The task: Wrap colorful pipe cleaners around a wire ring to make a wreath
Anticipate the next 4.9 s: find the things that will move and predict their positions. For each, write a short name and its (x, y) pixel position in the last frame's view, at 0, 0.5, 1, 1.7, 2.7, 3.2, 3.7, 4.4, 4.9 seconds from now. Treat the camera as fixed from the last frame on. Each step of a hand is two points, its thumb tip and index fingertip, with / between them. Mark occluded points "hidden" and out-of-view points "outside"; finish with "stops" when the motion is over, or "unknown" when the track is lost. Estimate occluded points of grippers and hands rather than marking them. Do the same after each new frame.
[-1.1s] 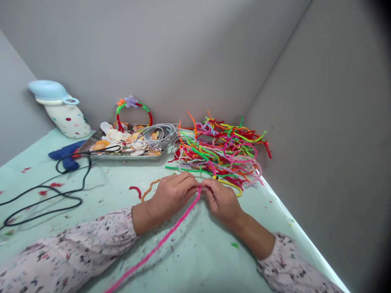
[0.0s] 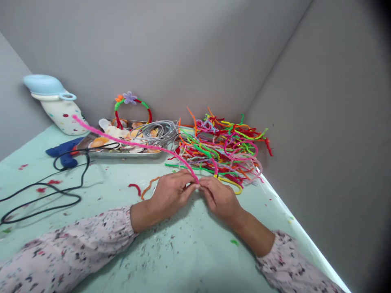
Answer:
long pink pipe cleaner: (144, 146) (173, 139) (184, 143) (185, 139) (185, 137) (185, 138) (187, 141) (181, 150) (181, 151)
left hand: (197, 185)/(196, 187) (195, 183)/(195, 188) (195, 181)/(194, 187) (195, 185)/(204, 181) (196, 183)/(199, 182) (195, 183)/(199, 182) (194, 183)/(197, 183) stops

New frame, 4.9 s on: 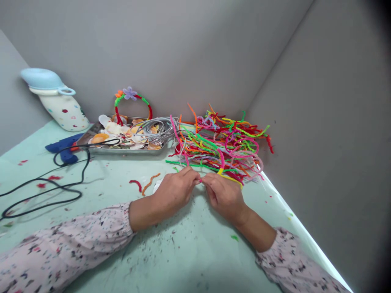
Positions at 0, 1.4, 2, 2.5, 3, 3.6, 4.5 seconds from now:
wire ring partly wrapped in green, pink and yellow: (220, 173) (217, 175) (218, 177) (219, 180) (218, 181) (219, 183) (218, 191)
left hand: (195, 181)/(197, 183) (194, 181)/(198, 181) (196, 183)/(203, 181) (202, 190)/(205, 182) (201, 186)/(200, 182) (200, 181)/(200, 182) (201, 178)/(198, 183)

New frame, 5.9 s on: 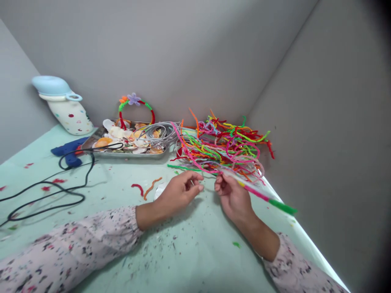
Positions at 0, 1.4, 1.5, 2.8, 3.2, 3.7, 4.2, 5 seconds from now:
long pink pipe cleaner: (191, 157) (155, 231) (137, 224) (179, 118) (201, 117) (196, 120) (208, 135) (192, 145)
wire ring partly wrapped in green, pink and yellow: (240, 183) (221, 181) (221, 182) (217, 185) (217, 184) (217, 184) (220, 180) (222, 180)
left hand: (202, 186)/(203, 180) (198, 184)/(203, 183) (199, 186)/(203, 185) (195, 185)/(199, 189) (194, 184)/(198, 189) (195, 183)/(197, 188) (195, 186)/(201, 184) (194, 185)/(203, 184)
right hand: (223, 173)/(220, 177) (206, 182)/(206, 191) (205, 183)/(205, 192) (200, 186)/(199, 190) (199, 186)/(198, 189) (200, 185)/(198, 190) (204, 183)/(204, 194) (207, 184)/(206, 190)

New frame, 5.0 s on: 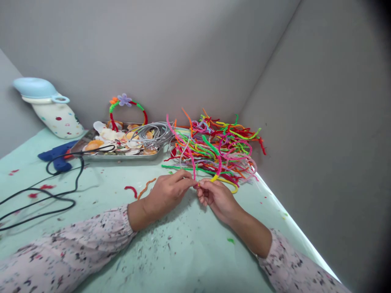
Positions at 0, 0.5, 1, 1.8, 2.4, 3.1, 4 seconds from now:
long pink pipe cleaner: (185, 145) (182, 149) (186, 149) (179, 151) (178, 150) (183, 150) (172, 154)
left hand: (188, 184)/(197, 183) (189, 184)/(195, 185) (189, 184)/(195, 182) (185, 186)/(193, 185) (186, 186)/(193, 185) (193, 184)/(197, 173) (191, 184)/(197, 182)

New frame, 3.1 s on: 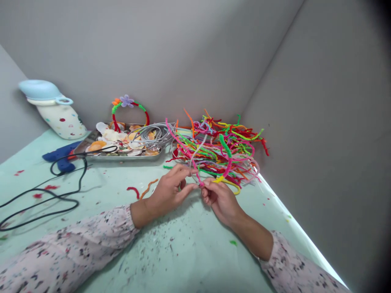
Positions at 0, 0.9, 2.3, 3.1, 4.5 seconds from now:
long pink pipe cleaner: (185, 151) (174, 155) (171, 159) (166, 177) (131, 156)
wire ring partly wrapped in green, pink and yellow: (219, 180) (218, 186) (217, 197) (232, 177) (216, 178)
left hand: (195, 185)/(199, 174) (194, 184)/(200, 183) (198, 181)/(196, 184) (200, 189)/(204, 189) (196, 182)/(199, 183)
right hand: (205, 182)/(206, 189) (203, 183)/(201, 186) (204, 187)/(196, 179) (217, 170)/(217, 175) (203, 179)/(200, 187)

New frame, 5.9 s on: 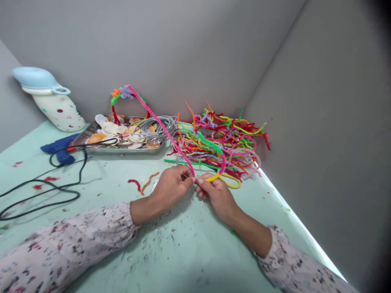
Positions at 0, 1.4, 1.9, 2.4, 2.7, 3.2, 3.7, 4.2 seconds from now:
long pink pipe cleaner: (166, 131) (190, 125) (188, 124) (185, 124) (182, 119) (185, 121) (179, 121) (184, 127)
wire ring partly wrapped in green, pink and yellow: (214, 178) (218, 172) stops
left hand: (192, 178)/(193, 183) (197, 179)/(203, 177) (197, 179)/(202, 177) (197, 180)/(202, 177) (197, 179)/(202, 177) (197, 177)/(201, 178) (197, 178)/(200, 176) (197, 178)/(199, 180)
right hand: (198, 179)/(197, 185) (204, 174)/(204, 183) stops

